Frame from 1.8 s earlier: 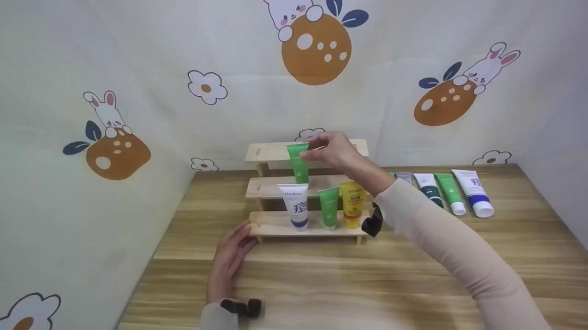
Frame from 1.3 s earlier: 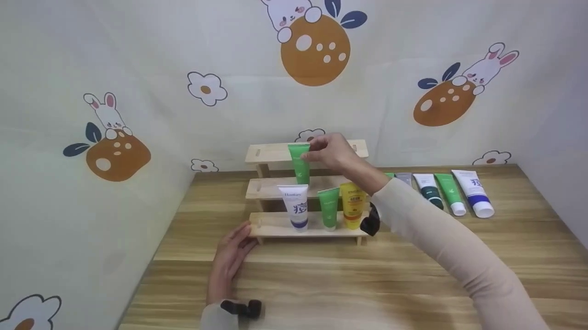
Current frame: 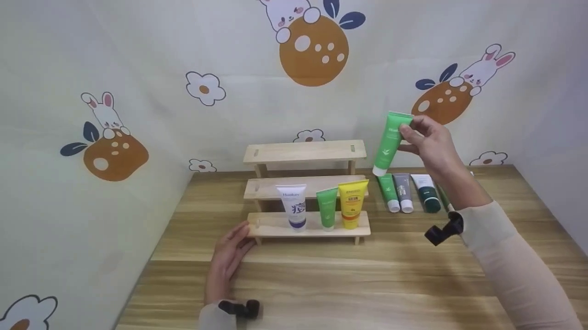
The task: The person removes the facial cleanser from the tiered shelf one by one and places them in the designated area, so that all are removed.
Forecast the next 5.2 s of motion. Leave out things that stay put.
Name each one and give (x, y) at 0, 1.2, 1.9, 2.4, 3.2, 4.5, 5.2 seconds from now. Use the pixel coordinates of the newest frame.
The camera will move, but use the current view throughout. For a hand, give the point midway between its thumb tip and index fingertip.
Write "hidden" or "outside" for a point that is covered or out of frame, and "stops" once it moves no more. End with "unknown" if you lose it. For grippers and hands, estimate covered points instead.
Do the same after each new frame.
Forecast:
green cleanser tube: (390, 144) (412, 201) (409, 218) (402, 225) (398, 233) (401, 238) (401, 238)
right hand: (395, 127) (413, 181) (405, 199) (398, 207) (393, 216) (401, 207) (378, 195)

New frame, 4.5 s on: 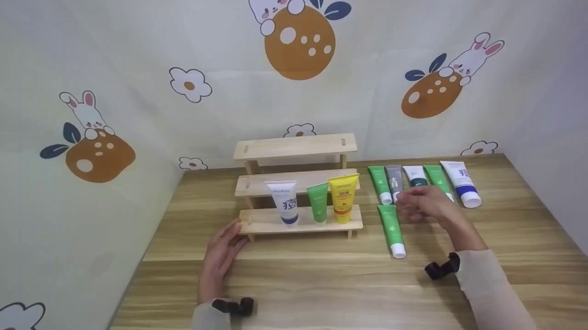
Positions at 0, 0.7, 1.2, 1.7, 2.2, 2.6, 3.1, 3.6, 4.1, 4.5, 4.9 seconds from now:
yellow cleanser tube: (344, 198) (344, 198) (344, 198) (343, 198) (343, 199) (344, 198) (362, 195) (401, 194) (408, 206) (416, 218) (413, 228)
right hand: (393, 200) (369, 189) (356, 180) (348, 181) (346, 187) (346, 186) (366, 182) (403, 174) (408, 184) (410, 196) (407, 206)

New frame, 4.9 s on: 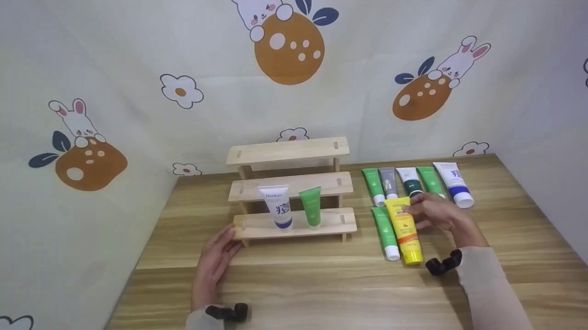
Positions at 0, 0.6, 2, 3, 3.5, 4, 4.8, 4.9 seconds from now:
right hand: (401, 208) (405, 213) (405, 190) (342, 183) (319, 187) (315, 189) (311, 201) (311, 202)

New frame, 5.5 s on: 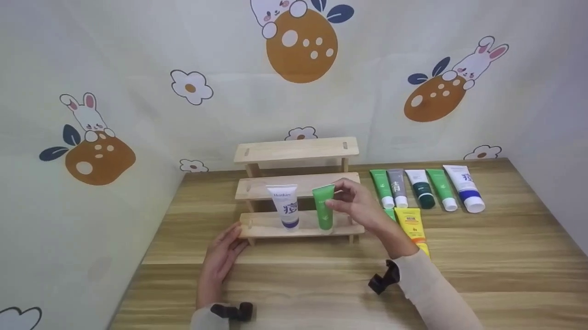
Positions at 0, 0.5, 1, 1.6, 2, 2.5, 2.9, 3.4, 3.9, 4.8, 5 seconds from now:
green cleanser tube: (324, 208) (352, 212) (409, 205) (435, 208) (447, 215) (448, 229) (446, 233) (448, 238) (455, 239) stops
right hand: (323, 201) (352, 202) (406, 194) (430, 194) (436, 200) (435, 209) (432, 216) (432, 220) (437, 217) (398, 204) (382, 200)

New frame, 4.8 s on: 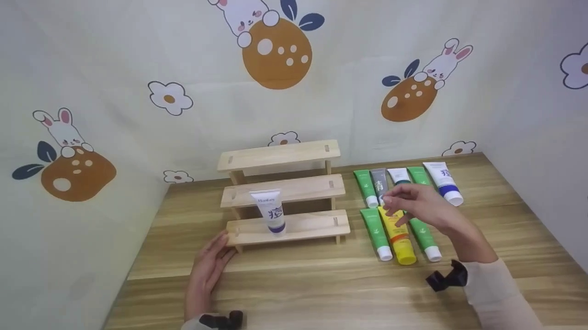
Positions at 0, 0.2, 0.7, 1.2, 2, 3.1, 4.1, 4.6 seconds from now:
white and blue cleanser tube: (271, 211) (271, 211) (271, 211) (271, 211) (271, 211) (271, 211) (310, 207) (352, 202)
right hand: (379, 202) (364, 199) (335, 198) (305, 202) (278, 203) (269, 207) (310, 197) (351, 190)

